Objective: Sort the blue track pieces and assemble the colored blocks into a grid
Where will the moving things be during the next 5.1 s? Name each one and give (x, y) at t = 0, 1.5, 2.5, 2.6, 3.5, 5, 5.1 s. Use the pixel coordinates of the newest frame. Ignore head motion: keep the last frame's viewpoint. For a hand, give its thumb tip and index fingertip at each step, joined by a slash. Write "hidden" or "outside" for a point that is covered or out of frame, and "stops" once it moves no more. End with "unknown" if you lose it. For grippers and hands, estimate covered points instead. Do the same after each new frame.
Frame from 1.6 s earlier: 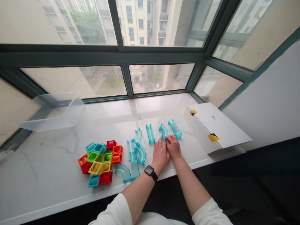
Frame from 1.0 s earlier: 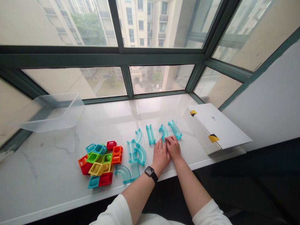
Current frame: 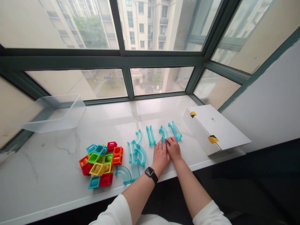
straight blue track piece: (132, 152) (132, 152) (132, 152) (132, 152) (128, 153) (130, 162) (131, 161)
left hand: (166, 152)/(167, 143) (137, 173)/(142, 164) (118, 183)/(122, 175) (118, 183)/(122, 175) (119, 174)/(125, 166) (116, 153)/(123, 164) (120, 155)/(125, 162)
right hand: (168, 141)/(164, 140) (168, 145)/(167, 140) (138, 160)/(135, 161) (138, 160)/(134, 161) (133, 171)/(127, 173) (133, 177)/(128, 173) (135, 174)/(130, 171)

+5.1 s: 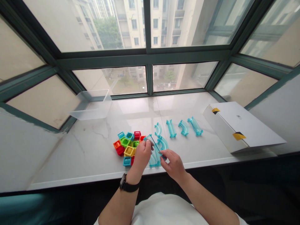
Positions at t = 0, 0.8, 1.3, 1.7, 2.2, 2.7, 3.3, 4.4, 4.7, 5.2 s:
straight blue track piece: (155, 148) (165, 136) (170, 134) (172, 127) stops
left hand: (149, 140)/(153, 147) (168, 150)/(166, 144) (170, 147)/(169, 142) (172, 140)/(172, 136) (169, 137)/(170, 133) stops
right hand: (163, 157)/(159, 154) (171, 149)/(169, 141) (175, 147)/(171, 144) (178, 137)/(175, 136) (177, 135)/(173, 133) (176, 134)/(173, 133) (176, 134)/(172, 133) (176, 134)/(172, 132) (176, 134)/(173, 131) (177, 134)/(175, 130)

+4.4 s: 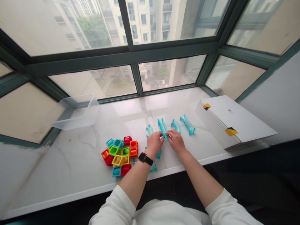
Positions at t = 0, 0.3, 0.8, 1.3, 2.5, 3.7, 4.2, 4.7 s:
wide curved blue track piece: (135, 161) (135, 161) (135, 161) (135, 161) (135, 161) (135, 161) (135, 161) (136, 171)
left hand: (163, 137)/(163, 136) (163, 137)/(163, 136) (163, 137)/(163, 137) (163, 138)/(162, 137) (162, 138)/(162, 139) (140, 169)/(142, 168) (143, 175)/(146, 170) (142, 175)/(147, 172)
right hand: (168, 135)/(165, 134) (169, 135)/(165, 132) (170, 136)/(167, 132) (169, 137)/(168, 133) (170, 138)/(167, 133) (172, 145)/(172, 143) (166, 157)/(164, 157) (166, 157)/(163, 157)

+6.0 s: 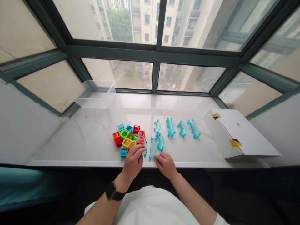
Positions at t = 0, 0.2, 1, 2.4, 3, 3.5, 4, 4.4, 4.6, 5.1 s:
wide curved blue track piece: (143, 143) (147, 144) (153, 143) (157, 154) (164, 150) (192, 132) (193, 124) (186, 124) stops
left hand: (140, 152)/(147, 150) (142, 154)/(150, 150) (154, 149)/(153, 151) (156, 149)/(152, 152) (155, 141)/(157, 142) (178, 152)/(179, 147) (182, 156)/(185, 151) stops
right hand: (157, 159)/(154, 157) (158, 157)/(155, 153) (154, 155)/(153, 158) (160, 154)/(163, 160) (172, 157)/(168, 156) (193, 146)/(190, 144) (192, 135)/(188, 133) (187, 134)/(183, 131) stops

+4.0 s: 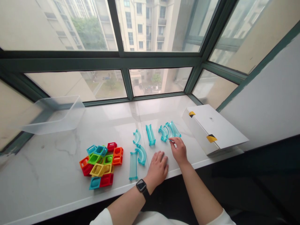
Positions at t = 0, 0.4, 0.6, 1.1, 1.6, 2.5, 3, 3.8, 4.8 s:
right hand: (172, 141)/(169, 140) (168, 139)/(164, 138) (168, 139)/(164, 138) (168, 139)/(164, 137) (167, 140)/(164, 137) (168, 140)/(164, 137) (167, 140)/(164, 137) (168, 140)/(166, 136) (169, 149)/(170, 144)

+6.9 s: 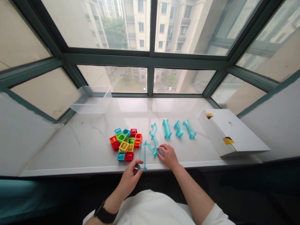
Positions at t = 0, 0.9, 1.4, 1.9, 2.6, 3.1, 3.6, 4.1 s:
straight blue track piece: (142, 156) (153, 144) (148, 148) (145, 151) (152, 148) (154, 150) (169, 144) (173, 144)
left hand: (142, 169)/(143, 164) (149, 158)/(149, 147) (147, 155)/(147, 153) (146, 149)/(144, 158) (153, 151)/(153, 145) (147, 137)/(151, 150) (170, 157)/(171, 157) (170, 155)/(169, 155)
right hand: (159, 153)/(157, 149) (152, 153)/(150, 154) (150, 164)/(147, 161) (149, 164)/(150, 167) (156, 156)/(155, 161) (156, 159)/(154, 158) (171, 150)/(168, 149) (174, 155)/(171, 150)

